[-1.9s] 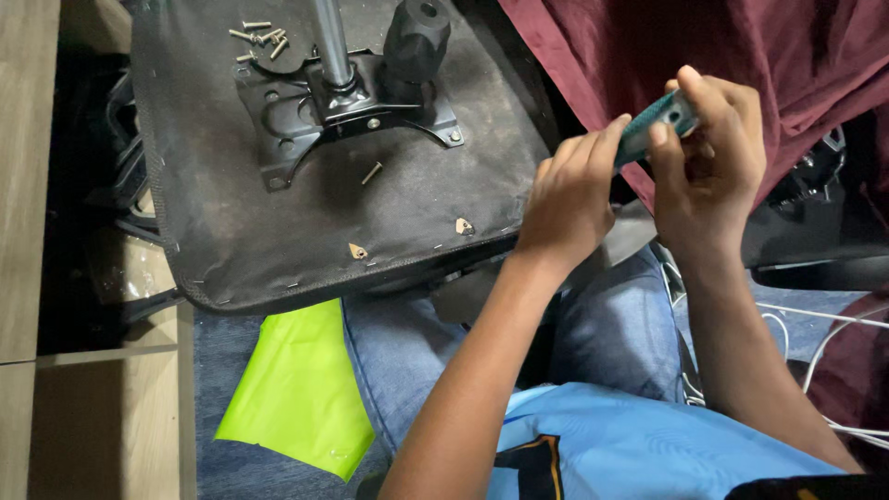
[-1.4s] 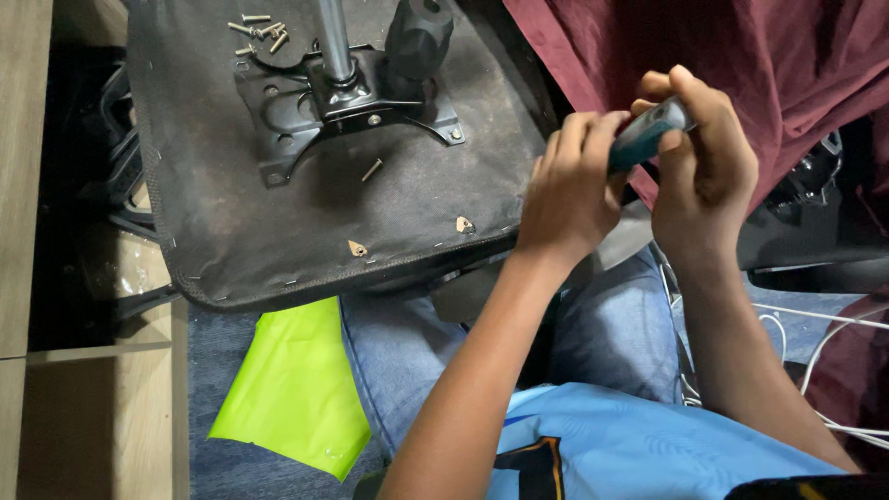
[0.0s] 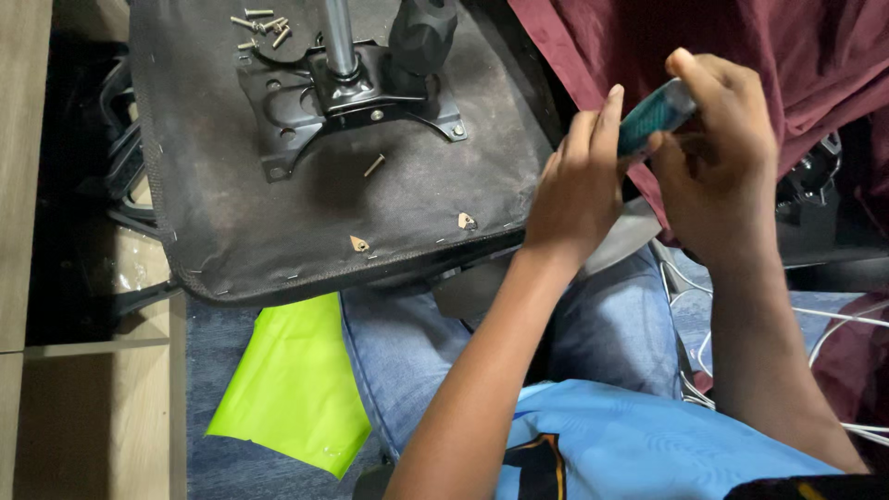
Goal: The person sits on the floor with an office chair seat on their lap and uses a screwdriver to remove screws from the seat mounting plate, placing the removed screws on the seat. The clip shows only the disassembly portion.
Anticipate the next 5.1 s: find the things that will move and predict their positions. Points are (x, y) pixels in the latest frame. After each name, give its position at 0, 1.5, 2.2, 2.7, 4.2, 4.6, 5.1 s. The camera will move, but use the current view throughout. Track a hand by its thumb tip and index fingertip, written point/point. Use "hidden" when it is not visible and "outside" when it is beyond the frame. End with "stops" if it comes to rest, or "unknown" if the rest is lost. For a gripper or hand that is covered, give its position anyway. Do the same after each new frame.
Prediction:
teal and grey screwdriver: (638, 129) (638, 151) (641, 153) (651, 152) (643, 164) stops
left hand: (633, 157)/(620, 87) (642, 169)/(636, 113) (645, 175)/(633, 132) (658, 169)/(647, 97) (651, 183)/(650, 131) (660, 184)/(659, 123) (658, 178)/(656, 117)
right hand: (654, 148)/(679, 79) (659, 132)/(678, 99) (666, 134)/(680, 107) (680, 142)/(689, 97) (670, 141)/(683, 111) (674, 141)/(687, 117) (678, 151)/(684, 119)

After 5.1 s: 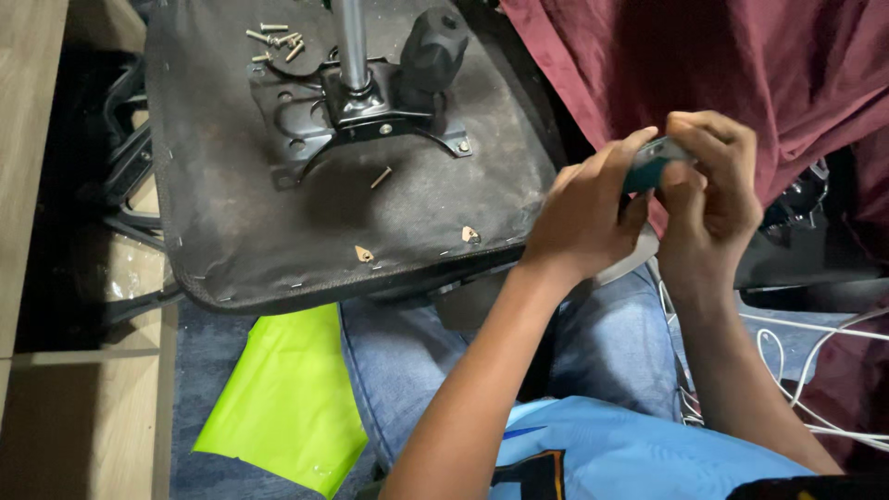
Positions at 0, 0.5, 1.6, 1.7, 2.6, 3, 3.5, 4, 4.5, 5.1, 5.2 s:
teal and grey screwdriver: (642, 171) (635, 171) (652, 167) (637, 169) (636, 166) (631, 166) (634, 174) (632, 174) (623, 168) (625, 161) (619, 167)
left hand: (652, 190)/(651, 132) (643, 193)/(644, 133) (642, 202)/(659, 137) (637, 196)/(642, 146) (601, 213)/(568, 203) (601, 212)/(568, 204) (598, 214)/(569, 206) (584, 200)/(576, 210) (585, 206)/(576, 206) (635, 192)/(607, 142) (620, 184)/(609, 150)
right hand: (673, 165)/(678, 135) (654, 161)/(673, 133) (680, 153)/(688, 129) (675, 151)/(684, 128) (670, 141)/(684, 119) (654, 155)/(674, 118) (645, 147)/(670, 131) (650, 134)/(661, 100) (620, 157)/(665, 103) (655, 158)/(682, 109) (643, 157)/(669, 113)

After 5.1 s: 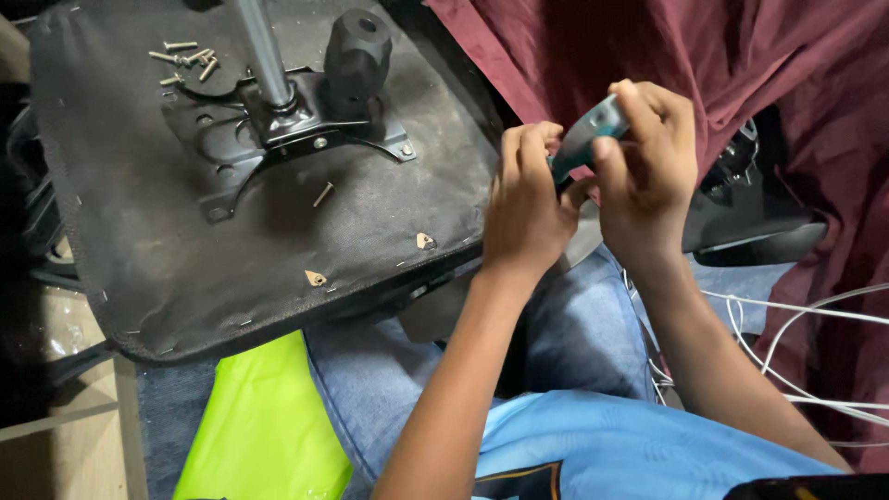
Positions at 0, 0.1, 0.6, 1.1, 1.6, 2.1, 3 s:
teal and grey screwdriver: (575, 150) (570, 157) (586, 155) (588, 159) (599, 167) (581, 169) (578, 161)
left hand: (589, 179)/(555, 133) (574, 173)/(559, 140) (579, 183)/(575, 127) (575, 189)/(577, 123) (601, 218)/(591, 146) (582, 191)/(582, 136) (569, 195)/(574, 124)
right hand: (604, 144)/(622, 93) (592, 144)/(611, 98) (609, 147)/(623, 113) (603, 162)/(622, 123) (578, 178)/(611, 123) (575, 189)/(599, 127) (591, 172)/(611, 120)

